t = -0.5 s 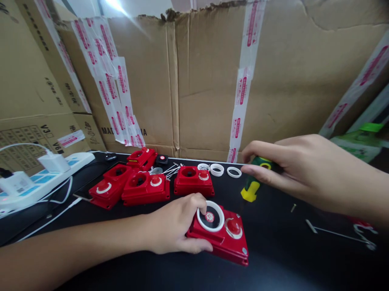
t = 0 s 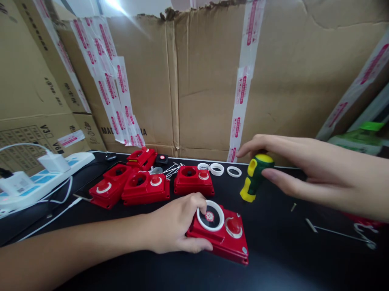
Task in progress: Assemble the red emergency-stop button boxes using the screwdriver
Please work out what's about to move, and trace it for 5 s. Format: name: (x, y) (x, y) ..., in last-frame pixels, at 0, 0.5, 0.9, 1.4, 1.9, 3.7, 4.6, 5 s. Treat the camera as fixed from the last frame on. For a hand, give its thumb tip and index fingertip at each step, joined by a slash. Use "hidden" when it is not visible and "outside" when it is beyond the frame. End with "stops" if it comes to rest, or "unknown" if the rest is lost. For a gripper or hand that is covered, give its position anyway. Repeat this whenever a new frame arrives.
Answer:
green and yellow screwdriver: (253, 178) (255, 178) (255, 179) (256, 178) (261, 180) (265, 182) (258, 178) (261, 179)
right hand: (260, 176)/(237, 162) (246, 174)/(248, 171) (255, 176)/(243, 170) (246, 170)/(241, 165) (261, 173)/(235, 157) (248, 173)/(246, 165) (256, 187)/(242, 168) (249, 172)/(249, 165)

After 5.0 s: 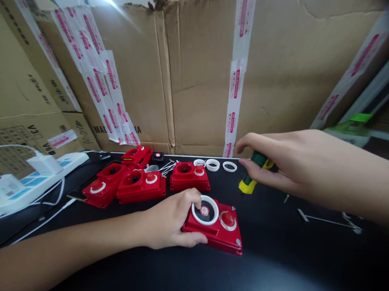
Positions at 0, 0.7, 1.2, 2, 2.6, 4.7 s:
red emergency-stop button box with white ring: (214, 224) (214, 224) (214, 225) (214, 225) (214, 225) (214, 214)
green and yellow screwdriver: (253, 172) hidden hidden (263, 171) (253, 197) (278, 162)
small silver screw: (238, 242) (238, 242) (239, 244) (238, 243) (239, 244) (234, 226)
left hand: (206, 245)/(201, 209) (206, 244)/(200, 208) (207, 245)/(201, 210) (206, 244)/(202, 210) (206, 244)/(203, 210) (207, 236)/(207, 200)

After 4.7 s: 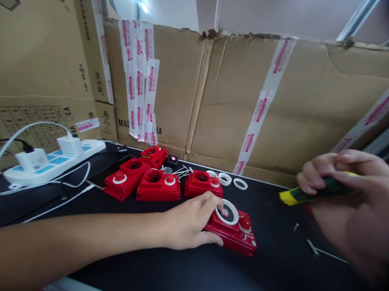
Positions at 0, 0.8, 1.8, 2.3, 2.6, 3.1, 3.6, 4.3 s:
green and yellow screwdriver: (313, 191) (296, 211) (313, 216) (322, 219) (328, 220) (307, 213) (303, 218) (293, 198)
left hand: (223, 249)/(226, 212) (221, 244)/(222, 214) (221, 230)/(224, 211) (220, 231)/(225, 211) (221, 231)/(226, 211) (219, 230)/(224, 211) (209, 228)/(227, 206) (213, 235)/(226, 210)
right hand: (321, 174)/(345, 161) (294, 186)/(307, 191) (315, 190)/(339, 198) (327, 180)/(329, 211) (342, 184)/(336, 219) (336, 205)/(298, 205) (283, 221)/(282, 212) (289, 193)/(290, 182)

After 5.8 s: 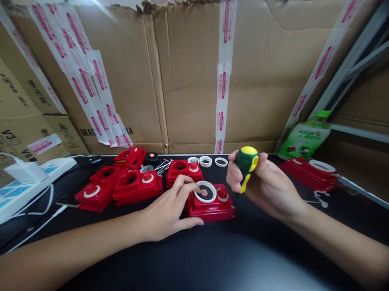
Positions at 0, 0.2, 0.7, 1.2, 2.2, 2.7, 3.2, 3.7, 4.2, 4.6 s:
right hand: (258, 152)/(230, 161) (260, 149)/(234, 163) (263, 148)/(240, 162) (252, 161)/(240, 157) (267, 146)/(239, 163) (276, 144)/(248, 163) (264, 152)/(246, 162) (263, 151)/(241, 156) (265, 147)/(242, 161) (265, 144)/(243, 160)

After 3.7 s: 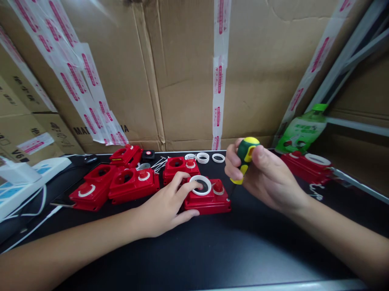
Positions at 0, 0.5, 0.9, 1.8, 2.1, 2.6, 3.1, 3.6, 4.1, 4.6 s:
green and yellow screwdriver: (244, 159) (245, 156) (246, 155) (250, 156) (251, 157) (251, 156) (252, 156) (254, 157) (252, 156) (248, 154)
right hand: (257, 144)/(236, 151) (259, 140)/(237, 155) (260, 137)/(238, 154) (269, 131)/(237, 154) (267, 131)/(239, 156) (271, 133)/(240, 156) (269, 134)/(239, 157) (275, 134)/(240, 155) (273, 140)/(241, 152) (264, 135)/(235, 150)

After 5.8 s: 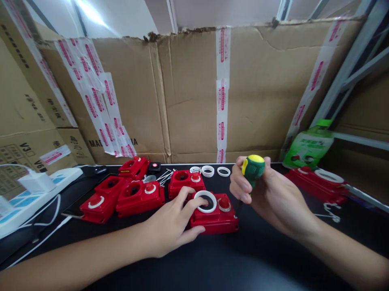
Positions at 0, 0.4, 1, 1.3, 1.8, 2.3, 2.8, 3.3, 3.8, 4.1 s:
red emergency-stop button box with white ring: (213, 214) (212, 213) (211, 213) (212, 213) (211, 214) (212, 213) (210, 212) (211, 210) (218, 222) (219, 218)
green and yellow screwdriver: (252, 171) (248, 171) (253, 172) (252, 173) (251, 173) (253, 174) (272, 173) (276, 167) (262, 141) (254, 127)
small silver screw: hidden hidden hidden hidden hidden hidden (237, 209) (244, 215) (235, 187) (231, 172)
left hand: (198, 227)/(205, 205) (196, 227)/(203, 204) (196, 226)/(203, 204) (197, 226)/(203, 204) (196, 227)/(221, 223) (197, 226)/(220, 221) (196, 224)/(219, 221) (197, 222)/(221, 220) (199, 235)/(225, 218) (207, 182)/(208, 169)
right hand: (264, 154)/(239, 169) (261, 157)/(232, 166) (268, 154)/(239, 171) (267, 161)/(239, 173) (271, 155)/(236, 168) (272, 161)/(243, 172) (261, 177)/(256, 180) (290, 146)/(264, 165) unknown

